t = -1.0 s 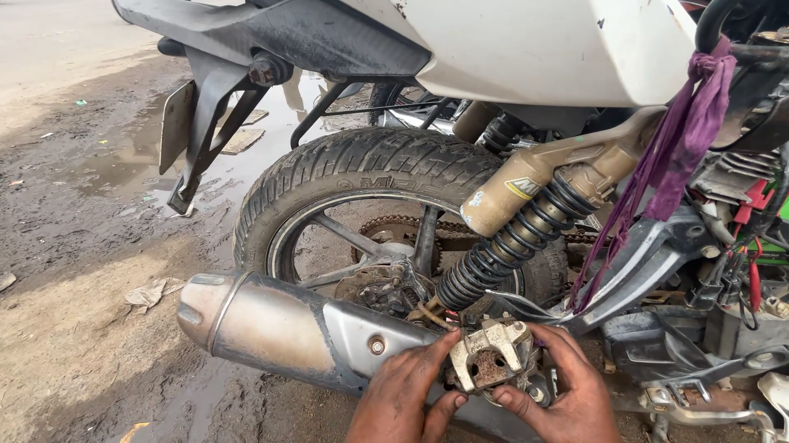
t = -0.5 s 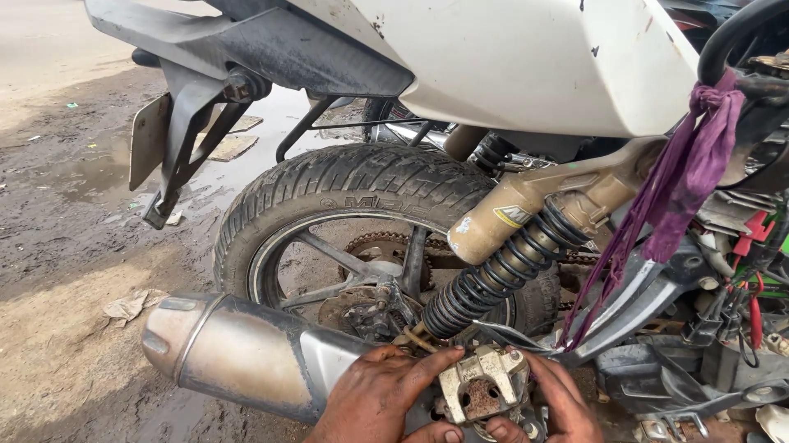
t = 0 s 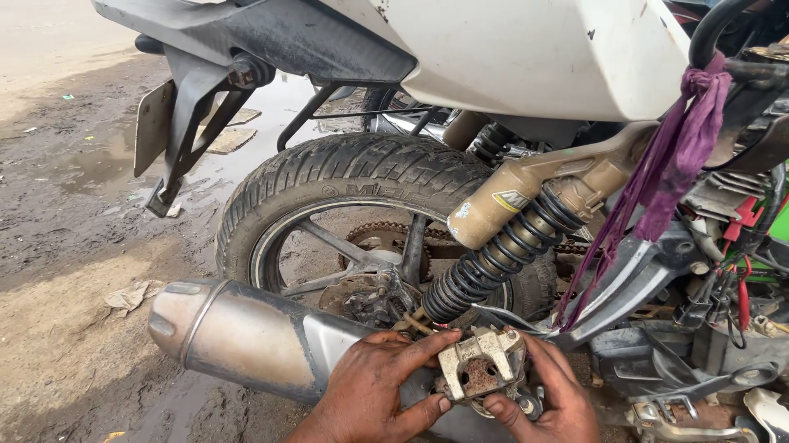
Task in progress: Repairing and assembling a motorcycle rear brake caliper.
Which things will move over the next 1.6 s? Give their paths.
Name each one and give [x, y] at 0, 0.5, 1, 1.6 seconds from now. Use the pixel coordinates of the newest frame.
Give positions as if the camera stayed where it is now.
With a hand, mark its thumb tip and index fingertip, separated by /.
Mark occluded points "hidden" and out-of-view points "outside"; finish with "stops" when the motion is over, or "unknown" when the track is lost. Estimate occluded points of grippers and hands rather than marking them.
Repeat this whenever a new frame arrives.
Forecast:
left hand: [440, 407]/[454, 328] [440, 396]/[457, 326] [447, 388]/[457, 325] [467, 416]/[438, 376]

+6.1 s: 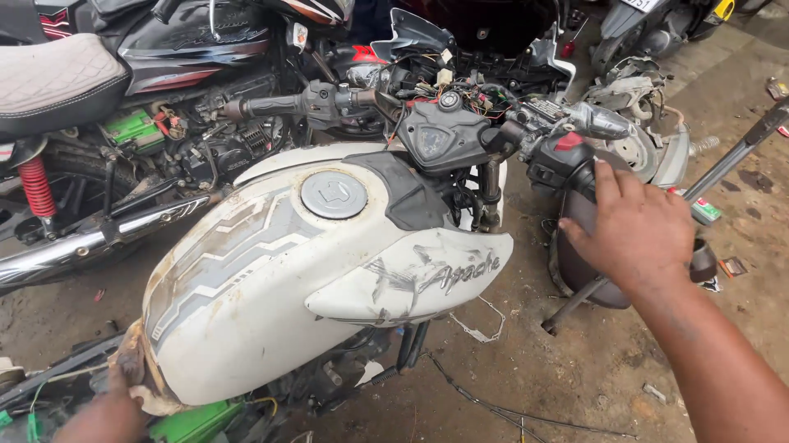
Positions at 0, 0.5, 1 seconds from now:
right hand: [566, 228]/[610, 175] [629, 437]/[628, 359] outside

